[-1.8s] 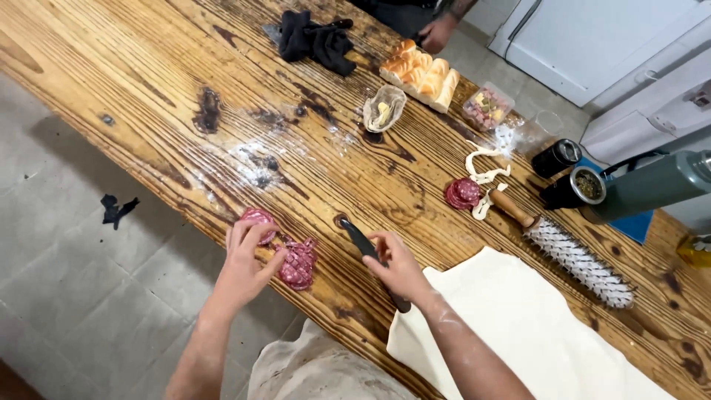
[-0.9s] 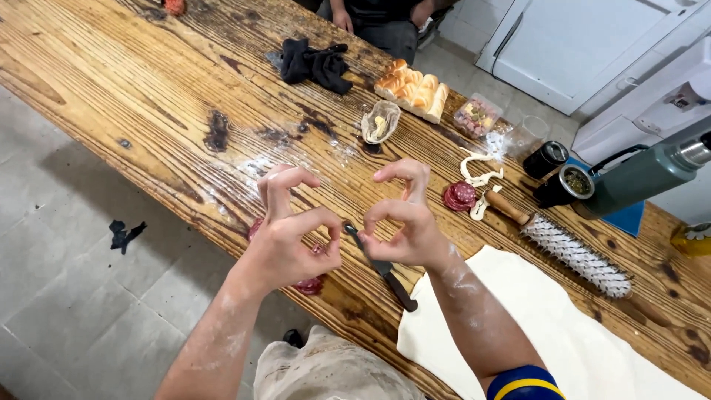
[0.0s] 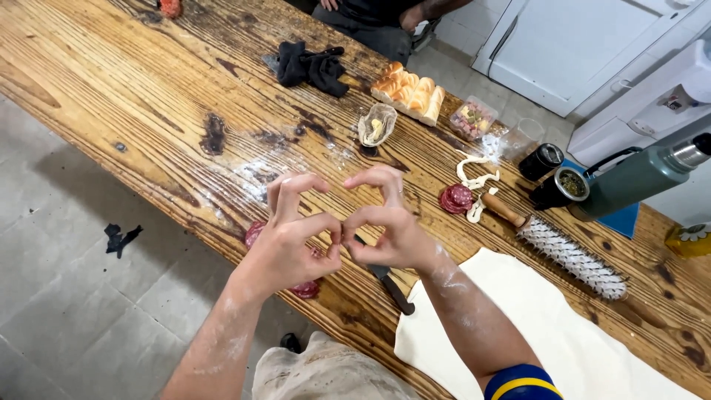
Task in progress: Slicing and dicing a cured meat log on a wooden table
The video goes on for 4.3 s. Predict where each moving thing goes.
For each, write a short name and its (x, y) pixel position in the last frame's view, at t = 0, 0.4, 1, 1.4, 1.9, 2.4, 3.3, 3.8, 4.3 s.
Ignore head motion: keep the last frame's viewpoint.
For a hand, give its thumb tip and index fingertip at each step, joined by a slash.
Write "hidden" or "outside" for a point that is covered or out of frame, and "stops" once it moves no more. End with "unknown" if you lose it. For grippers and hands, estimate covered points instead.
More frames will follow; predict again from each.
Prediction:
black kitchen knife: (381, 273) (374, 260) (368, 263) (310, 286) (304, 284) stops
pile of cut salami strips: (306, 282) (306, 282) (301, 273) (306, 268) stops
left hand: (339, 244)/(328, 242) (244, 288)/(241, 287) (313, 299)/(287, 274) (292, 283)/(282, 282) (296, 282)/(289, 281) stops
right hand: (340, 240)/(347, 234) (371, 283)/(385, 262) (373, 289)/(376, 277) (326, 310)/(335, 307) (320, 304)/(326, 300) (323, 304)/(328, 300) (321, 299)/(322, 289) stops

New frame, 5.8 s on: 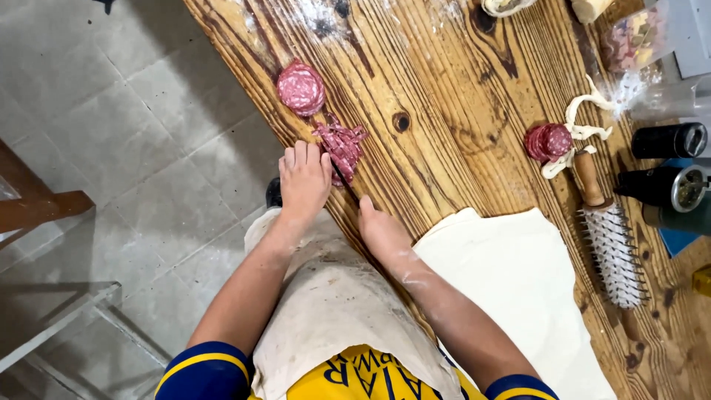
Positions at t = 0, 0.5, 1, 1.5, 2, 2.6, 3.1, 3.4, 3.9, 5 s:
black kitchen knife: (347, 186) (340, 177) (339, 178) (344, 181) (338, 176) (336, 172) (338, 171) (332, 170) (342, 187) (335, 179)
left hand: (326, 160)/(316, 159) (327, 177)/(325, 167) (332, 179)/(332, 171) (331, 178)/(332, 170) (328, 178)/(330, 173) (326, 175)/(331, 172) (324, 172)/(330, 169) (325, 172)/(330, 170) (328, 176)/(330, 171) (319, 175)/(324, 172)
right hand: (363, 217)/(366, 211) (351, 205)/(357, 202) (350, 205)/(356, 203) (354, 206)/(361, 206) (349, 202)/(353, 201) (353, 201)/(352, 194) (358, 205)/(355, 198) (355, 200)/(351, 187) (360, 222)/(359, 207) (349, 210)/(351, 205)

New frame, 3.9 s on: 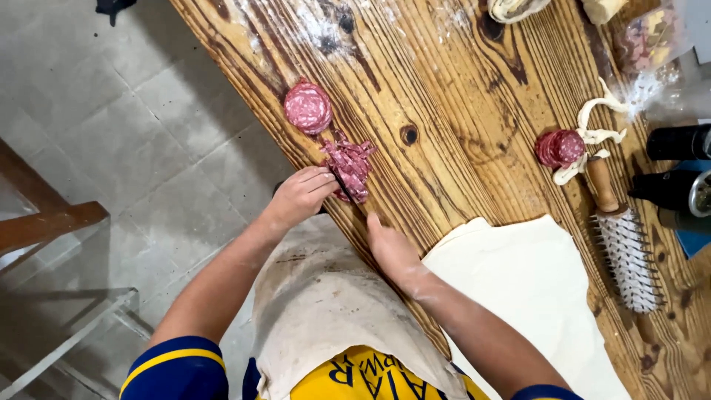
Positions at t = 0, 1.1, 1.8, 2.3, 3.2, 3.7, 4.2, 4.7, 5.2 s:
black kitchen knife: (352, 199) (344, 191) (341, 184) (340, 183) (335, 177) (348, 191) (345, 187) (343, 187) (332, 182)
left hand: (338, 189)/(340, 184) (329, 189)/(333, 185) (324, 183)/(332, 180) stops
right hand: (372, 234)/(370, 218) (360, 223)/(362, 217) (354, 209)/(352, 200) (356, 211)/(354, 204) (357, 204)/(350, 186) (365, 219)/(366, 220) (356, 214)/(362, 216) (361, 212)/(359, 212) (354, 204)/(347, 200)

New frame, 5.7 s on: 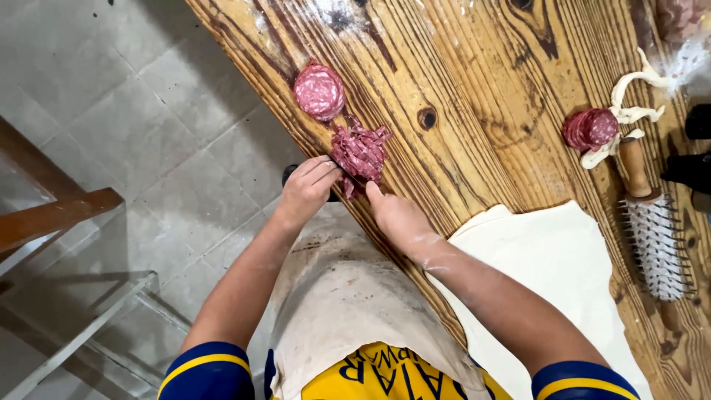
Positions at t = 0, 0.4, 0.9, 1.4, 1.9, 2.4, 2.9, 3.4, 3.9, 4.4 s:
black kitchen knife: (354, 179) (353, 184) (374, 191) (392, 194) (433, 229) (420, 221) (428, 221) (425, 222) (424, 222) (428, 217)
pile of cut salami strips: (359, 153) (359, 153) (359, 153) (359, 153) (371, 162) (375, 161) (370, 160) (370, 155) stops
left hand: (337, 173)/(342, 171) (336, 172)/(341, 173) (349, 196)/(346, 190) (356, 204)/(363, 194) (365, 190)/(395, 144) (374, 184)/(403, 139) (346, 204)/(394, 160) (360, 187)/(389, 153) (361, 187)/(387, 153) (336, 180)/(390, 144)
right hand: (381, 201)/(370, 197) (378, 202)/(370, 197) (390, 219)/(397, 218) (400, 227)/(410, 223) (423, 257)/(428, 261) (406, 243)/(407, 249) (412, 222)/(406, 230) stops

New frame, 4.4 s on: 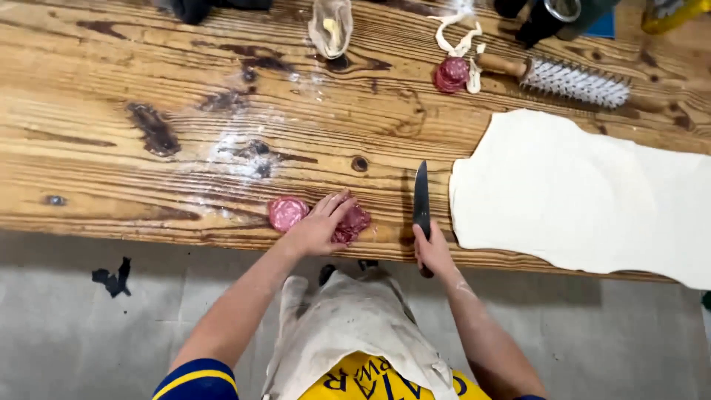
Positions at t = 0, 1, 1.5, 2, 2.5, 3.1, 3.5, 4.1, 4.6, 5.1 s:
black kitchen knife: (422, 217) (421, 224) (420, 223) (420, 222) (420, 221) (388, 236) (385, 231) (391, 243) (374, 226) (380, 212)
left hand: (348, 253)/(355, 202) (364, 239)/(356, 198) (362, 237)/(357, 199) (355, 207)/(357, 194) (380, 240)/(364, 201) (363, 219)/(355, 201) stops
right hand: (416, 228)/(416, 236) (416, 235)/(416, 241) (416, 234)/(416, 242) (416, 234)/(414, 238) (415, 233)/(414, 238) (389, 257)/(396, 258) (390, 252)/(394, 250) (398, 267)/(403, 256) (382, 251)/(385, 238) (387, 231)/(391, 221)

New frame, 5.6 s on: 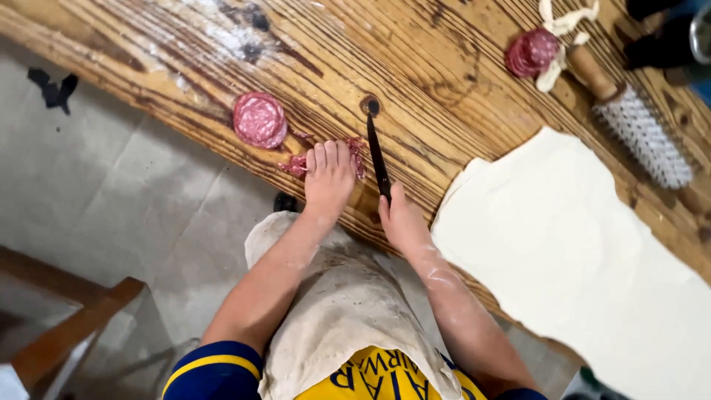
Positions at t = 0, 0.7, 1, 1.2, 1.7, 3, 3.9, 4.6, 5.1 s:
black kitchen knife: (381, 172) (409, 176) (399, 169) (392, 166) (375, 166) (367, 163) (366, 168) (362, 172) (353, 166)
pile of cut salami strips: (328, 160) (350, 168) (354, 166) (358, 161) (348, 160) stops
left hand: (353, 155)/(339, 142) (324, 164)/(305, 142) (360, 178)/(323, 146) (372, 173)/(342, 139) (358, 160)/(340, 143) (352, 157)/(340, 148) (351, 159)/(341, 151) (345, 163)/(339, 164) (344, 164)/(340, 161)
right hand: (383, 199)/(390, 202) (416, 201)/(423, 196) (408, 194)/(413, 184) (400, 195)/(404, 183) (395, 192)/(395, 182) (385, 188)/(386, 172) (387, 196)/(384, 180) (380, 195)/(380, 184) (377, 193)/(376, 183)

